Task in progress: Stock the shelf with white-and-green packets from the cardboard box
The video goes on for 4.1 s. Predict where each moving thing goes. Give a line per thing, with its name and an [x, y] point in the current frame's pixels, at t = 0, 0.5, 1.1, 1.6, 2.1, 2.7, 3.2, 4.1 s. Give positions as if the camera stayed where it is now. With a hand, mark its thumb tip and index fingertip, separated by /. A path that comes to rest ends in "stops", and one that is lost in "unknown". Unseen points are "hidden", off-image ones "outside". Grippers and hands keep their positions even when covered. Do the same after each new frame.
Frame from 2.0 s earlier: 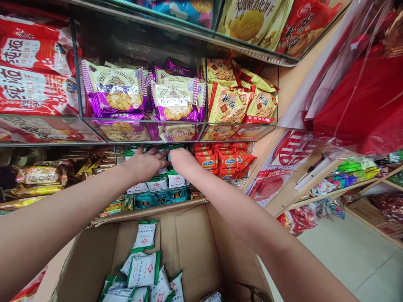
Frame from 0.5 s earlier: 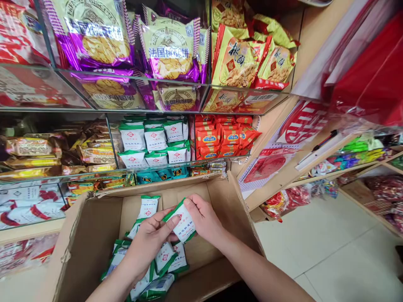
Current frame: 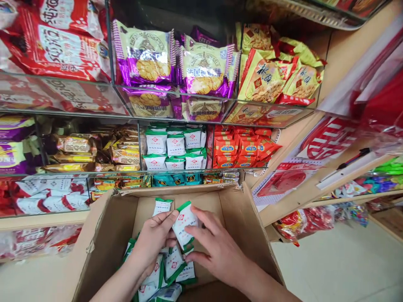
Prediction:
white-and-green packet: [185, 225] [175, 138] hidden hidden hidden hidden hidden hidden
white-and-green packet: [158, 240] [158, 240] [158, 240] [158, 240] [159, 241] [172, 216] [176, 209] hidden
left hand: [184, 214]/[183, 219] [166, 236]/[170, 238] unknown
right hand: [190, 252]/[186, 227] [184, 150]/[180, 147] [158, 125]/[159, 123] [149, 131]/[153, 133] [153, 256]/[162, 232] [178, 203]/[180, 207] [181, 200]/[182, 197] [196, 133]/[192, 133]

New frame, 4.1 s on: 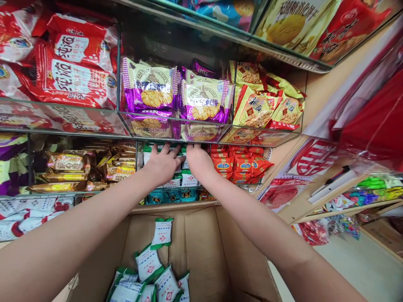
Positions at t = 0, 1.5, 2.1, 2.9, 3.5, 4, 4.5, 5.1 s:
white-and-green packet: [167, 286] [190, 241] [190, 244] [187, 157] hidden hidden hidden hidden
white-and-green packet: [183, 289] [183, 289] [183, 289] [183, 289] [183, 289] [183, 289] [172, 295] [185, 250]
left hand: [177, 165]/[184, 158] [179, 251]/[178, 234] [192, 245]/[186, 242] [175, 170]/[179, 158] [178, 168]/[188, 155] [177, 169]/[185, 157] [169, 268]/[179, 259] [173, 242]/[172, 255]
right hand: [194, 151]/[190, 150] [195, 248]/[197, 240] [199, 222]/[199, 232] [198, 159]/[188, 153] [196, 156]/[191, 155] [177, 268]/[177, 254] outside/[170, 290] [192, 231]/[187, 247]

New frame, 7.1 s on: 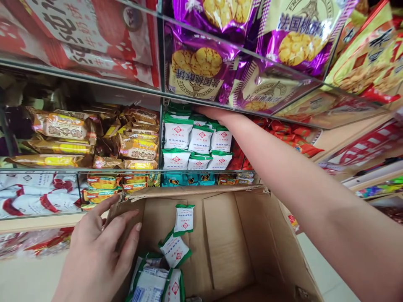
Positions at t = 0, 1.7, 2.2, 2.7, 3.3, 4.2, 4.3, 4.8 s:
white-and-green packet: [184, 219] [184, 219] [184, 219] [184, 219] [185, 214] [224, 235] [225, 236] [231, 226]
left hand: [138, 227]/[138, 215] [139, 223]/[137, 211] [141, 223]/[137, 212] [137, 224]/[135, 214] [182, 234]/[189, 227] [224, 247]/[214, 226] [218, 247]/[215, 226] [218, 240]/[199, 203]

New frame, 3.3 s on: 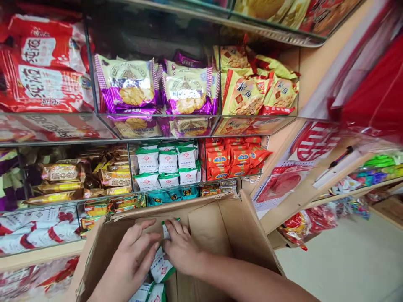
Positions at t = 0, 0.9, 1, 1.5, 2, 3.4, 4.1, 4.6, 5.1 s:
white-and-green packet: [169, 229] [180, 240] [177, 241] [183, 232] [208, 176] hidden hidden hidden hidden
white-and-green packet: [161, 266] [161, 266] [161, 266] [161, 266] [161, 266] hidden [166, 268] [180, 242] [172, 251]
left hand: [155, 246]/[162, 239] [182, 251]/[180, 235] [178, 252]/[176, 234] [171, 245]/[162, 217] [170, 219]/[174, 202] [165, 259]/[176, 255] [161, 269]/[167, 248] [179, 252]/[179, 243] [168, 247]/[168, 237]
right hand: [165, 253]/[165, 243] [190, 226]/[187, 220] [194, 225]/[191, 221] [192, 244]/[193, 211] [208, 187]/[211, 165] [174, 282]/[174, 261] [165, 271]/[170, 264] [189, 222]/[187, 232] [182, 235]/[189, 236]

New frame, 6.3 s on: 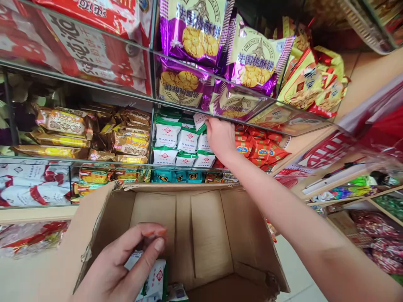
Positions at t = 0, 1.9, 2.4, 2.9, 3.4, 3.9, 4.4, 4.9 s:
white-and-green packet: [156, 278] [156, 278] [160, 281] [201, 238] [203, 229] [200, 221] [194, 226] [217, 175]
right hand: [209, 124]/[205, 120] [187, 242]/[186, 230] outside/[161, 263] [206, 223]/[203, 224] [214, 211]/[212, 218] [217, 208]/[214, 213] [202, 229]/[203, 210] [222, 178]/[219, 173]

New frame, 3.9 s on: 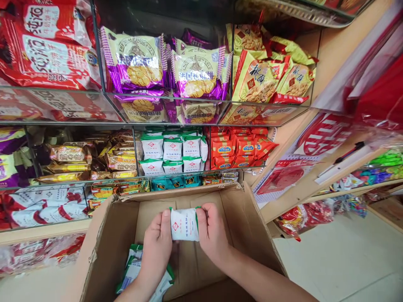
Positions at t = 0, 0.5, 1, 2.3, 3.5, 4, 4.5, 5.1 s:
white-and-green packet: [184, 224] [178, 229] [195, 180] [167, 196] hidden hidden hidden hidden
white-and-green packet: [164, 283] [164, 283] [164, 283] [164, 283] [164, 283] [159, 280] [159, 285] [182, 232]
left hand: [172, 211]/[176, 222] [176, 218]/[174, 222] [171, 157]/[177, 143] [166, 196]/[156, 184] [156, 273]/[166, 247] [151, 285]/[159, 282] [153, 282]/[163, 257] [175, 218]/[178, 224]
right hand: [200, 211]/[200, 216] [187, 232]/[188, 214] [199, 182]/[201, 178] [175, 215]/[176, 203] [153, 134]/[158, 133] [160, 297]/[162, 267] outside/[161, 269] [190, 217]/[187, 232]

